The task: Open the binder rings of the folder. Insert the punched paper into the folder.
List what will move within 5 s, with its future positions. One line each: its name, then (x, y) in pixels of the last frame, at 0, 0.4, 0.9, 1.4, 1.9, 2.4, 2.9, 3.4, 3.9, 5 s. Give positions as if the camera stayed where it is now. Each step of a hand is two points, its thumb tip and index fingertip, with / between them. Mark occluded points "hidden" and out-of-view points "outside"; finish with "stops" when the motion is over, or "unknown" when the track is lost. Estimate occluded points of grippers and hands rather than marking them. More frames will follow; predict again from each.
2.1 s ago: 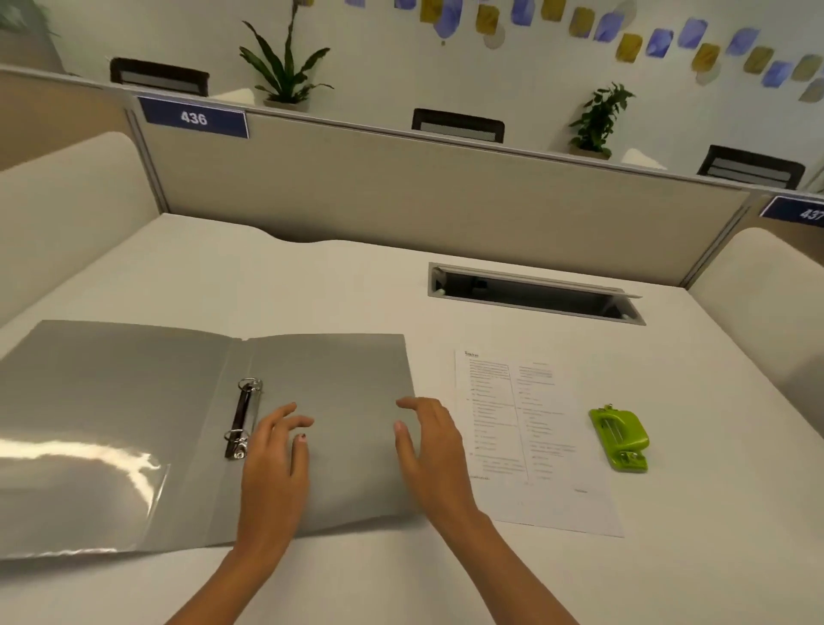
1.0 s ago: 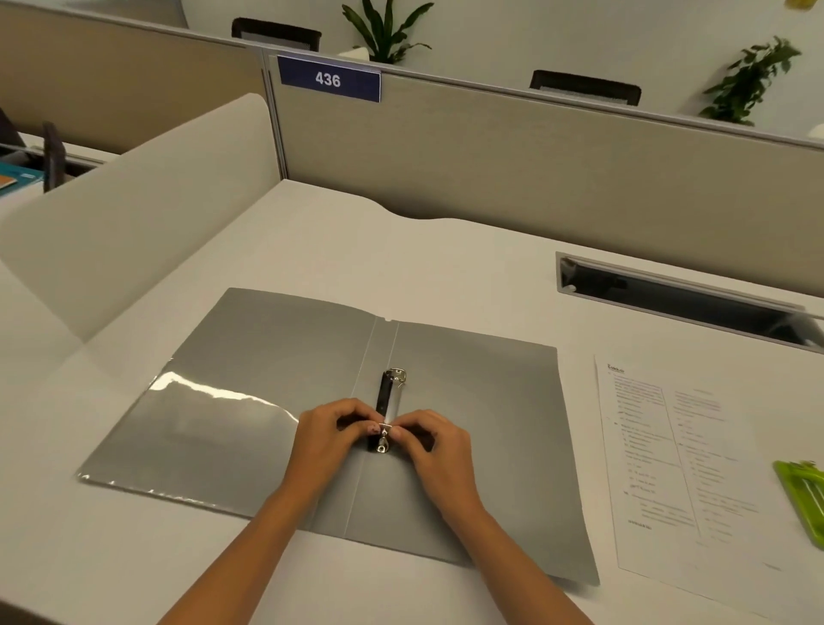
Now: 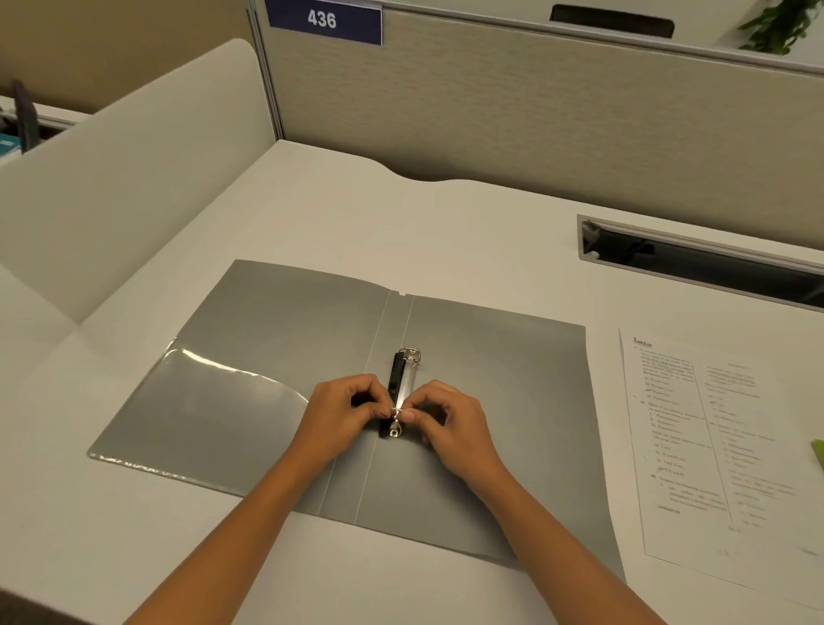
grey ring binder: (373, 393) (373, 393) (373, 392) (370, 389) (352, 385) stops
punched printed paper sheets: (725, 451) (725, 451) (725, 451) (725, 451) (725, 451) (725, 451) (725, 451) (716, 458) (747, 469) (648, 398)
left hand: (383, 410)/(388, 409) (380, 408)/(383, 411) (372, 409)/(377, 411) (389, 424)/(394, 392) (555, 495)/(551, 439) (675, 518)/(653, 456) (720, 559)/(669, 465) (722, 561)/(670, 464) (699, 538)/(657, 475) (566, 392)/(571, 366)
right hand: (399, 408)/(401, 412) (403, 411)/(407, 414) (411, 412)/(414, 417) (444, 410)/(442, 408) (602, 480)/(604, 477) (792, 529)/(789, 518) (776, 539)/outside (773, 536)/outside outside (737, 454)/(742, 429)

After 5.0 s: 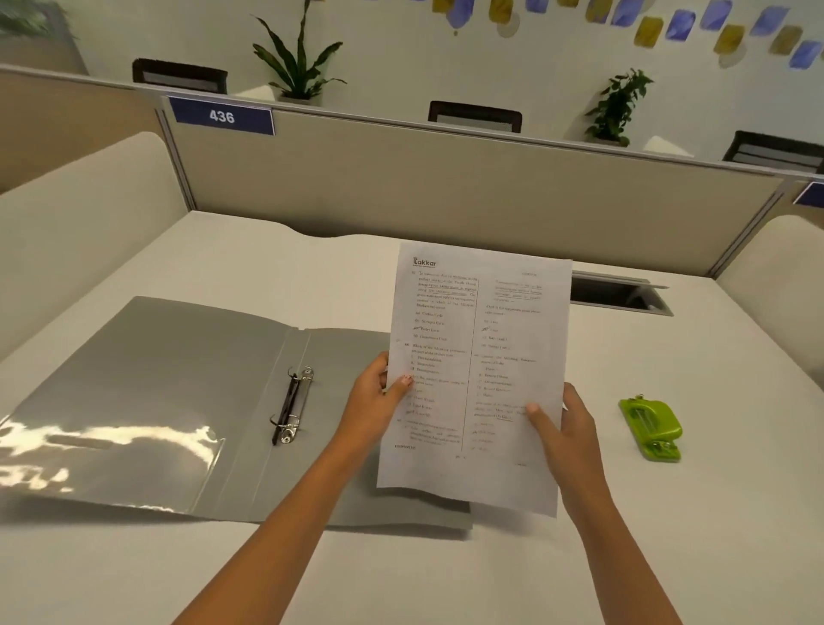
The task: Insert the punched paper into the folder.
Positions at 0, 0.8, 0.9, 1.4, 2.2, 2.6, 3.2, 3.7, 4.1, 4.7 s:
punched printed paper sheets: (475, 374) (363, 389) (365, 393) (373, 405) (371, 403) (376, 410) (376, 409) (372, 412) (370, 410) (364, 408)
left hand: (409, 375)/(413, 355) (283, 365)/(289, 364) (287, 364)/(291, 362) (306, 362)/(304, 359) (304, 364)/(303, 361) (306, 371)/(305, 365) (273, 401)/(277, 405) (289, 407)/(288, 410) (289, 420)/(293, 422) (293, 416)/(297, 423)
right hand: (529, 401)/(533, 384) (415, 386)/(422, 367) (414, 389)/(422, 371) (422, 402)/(426, 387) (418, 398)/(428, 382) (422, 404)/(429, 390) (423, 410)/(429, 398) (420, 410)/(428, 398) (417, 404)/(425, 392) (412, 405)/(419, 389)

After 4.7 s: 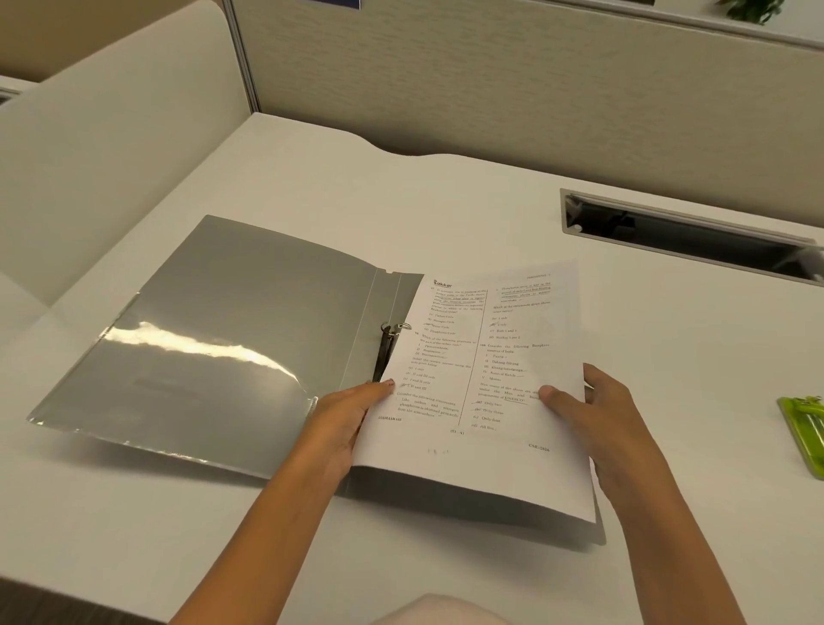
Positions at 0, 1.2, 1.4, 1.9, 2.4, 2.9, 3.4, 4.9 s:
left hand: (394, 382)/(398, 390) (399, 396)/(392, 395) (385, 386)/(368, 384) (404, 389)/(353, 346) (413, 380)/(350, 341) (408, 378)/(347, 347) (406, 379)/(351, 352) (388, 350)/(380, 351)
right hand: (540, 388)/(544, 366) (548, 384)/(557, 364) (540, 388)/(562, 362) (416, 354)/(423, 319) (425, 370)/(449, 329) stops

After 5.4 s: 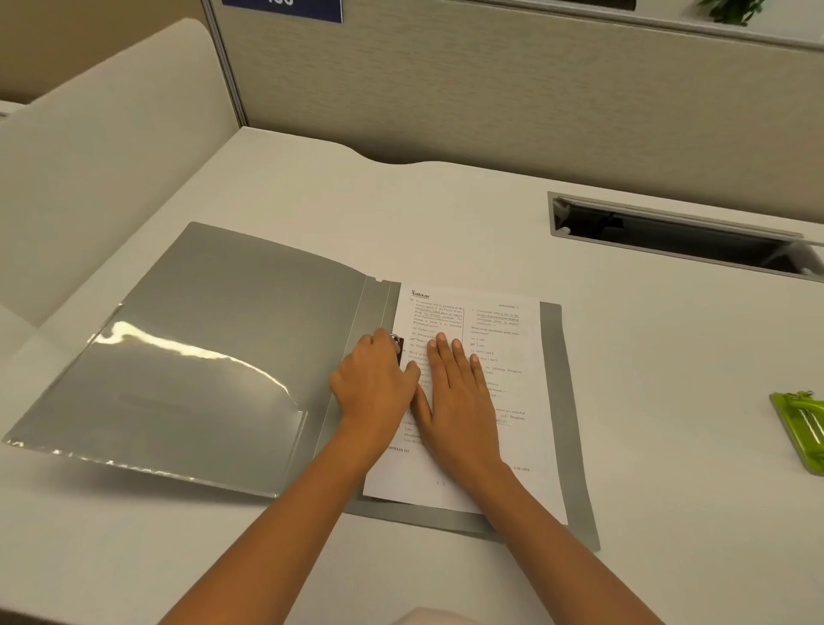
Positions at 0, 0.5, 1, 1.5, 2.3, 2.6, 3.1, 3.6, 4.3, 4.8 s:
left hand: (409, 351)/(391, 340) (398, 421)/(384, 353) (389, 409)/(379, 386) (388, 411)/(372, 383) (382, 406)/(373, 397) (375, 406)/(371, 398) (391, 409)/(375, 394) (387, 412)/(373, 397) (409, 407)/(385, 366) (407, 396)/(404, 375)
right hand: (415, 379)/(436, 338) (418, 391)/(420, 355) (415, 334)/(398, 320) (407, 343)/(397, 335) (411, 360)/(399, 341) (411, 359)/(399, 341) (415, 359)/(402, 326) (422, 356)/(408, 317) (474, 360)/(474, 338) (527, 419)/(562, 409)

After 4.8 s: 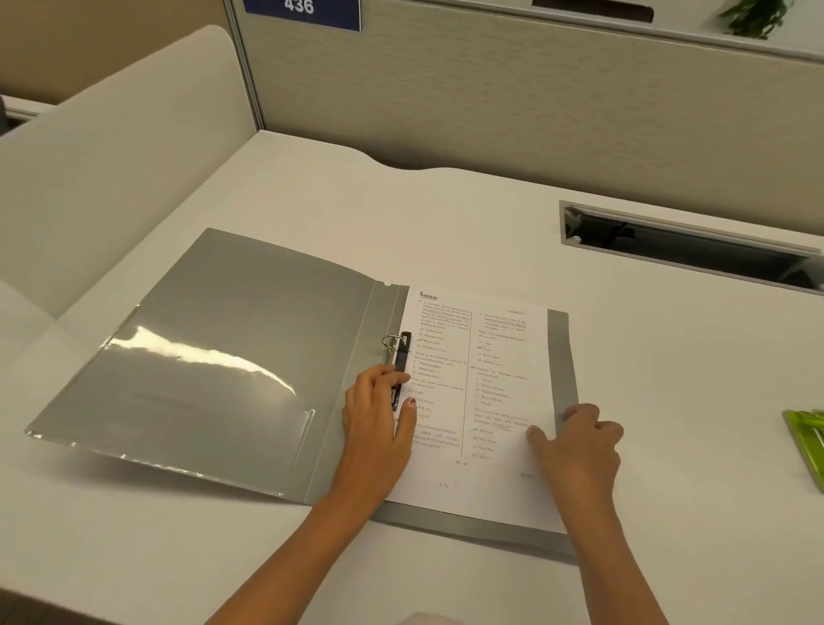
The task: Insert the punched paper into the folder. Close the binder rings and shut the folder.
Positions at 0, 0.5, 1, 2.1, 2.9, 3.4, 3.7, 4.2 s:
punched printed paper sheets: (469, 402) (471, 403) (468, 402) (421, 379) (405, 390) (405, 387) (407, 385) (448, 383)
left hand: (412, 399)/(409, 378) (409, 390)/(411, 378) (400, 382)/(406, 374) (363, 312)/(364, 319) (283, 340)/(288, 349) (286, 330)/(292, 339) (311, 310)/(317, 317) (453, 316)/(446, 309)
right hand: (532, 427)/(567, 418) (545, 411)/(555, 417) (550, 418)/(558, 421) (362, 324)/(374, 320) (501, 426)/(557, 422) (503, 432)/(564, 420) (541, 408)/(552, 409) (493, 364)/(511, 367)

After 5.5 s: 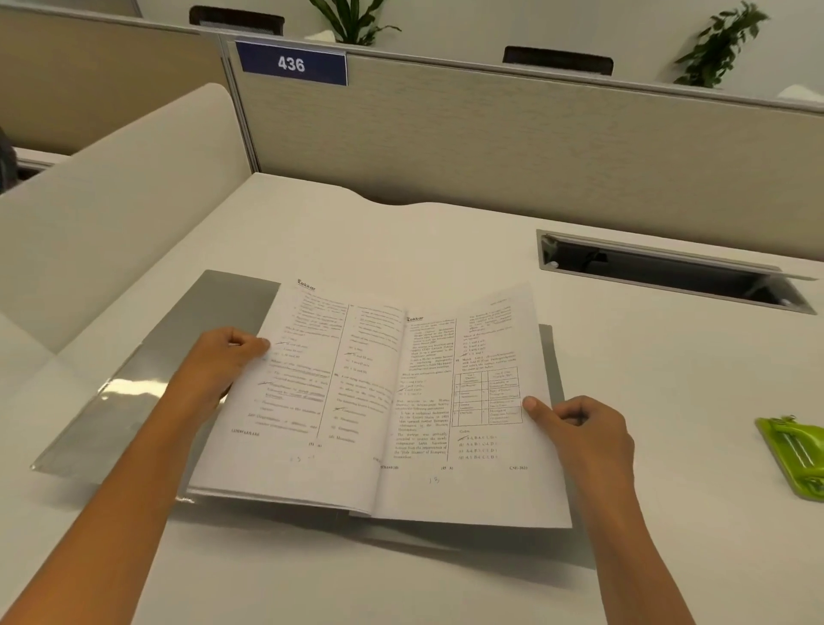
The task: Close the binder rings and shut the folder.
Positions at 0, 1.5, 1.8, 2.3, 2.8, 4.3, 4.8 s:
punched printed paper sheets: (393, 412) (321, 388) (318, 395) (321, 397) (394, 383) (457, 419) (457, 419)
left hand: (268, 342)/(261, 351) (287, 322)/(274, 327) (276, 346)/(266, 332) (279, 356)/(279, 361) (386, 310)/(398, 305) (426, 438)/(435, 403) (294, 453)/(208, 431)
right hand: (531, 393)/(547, 414) (403, 379)/(404, 351) (413, 402)/(432, 364) (414, 403)/(433, 365) (467, 376)/(455, 369) (467, 419)/(496, 383) (467, 418)/(495, 385)

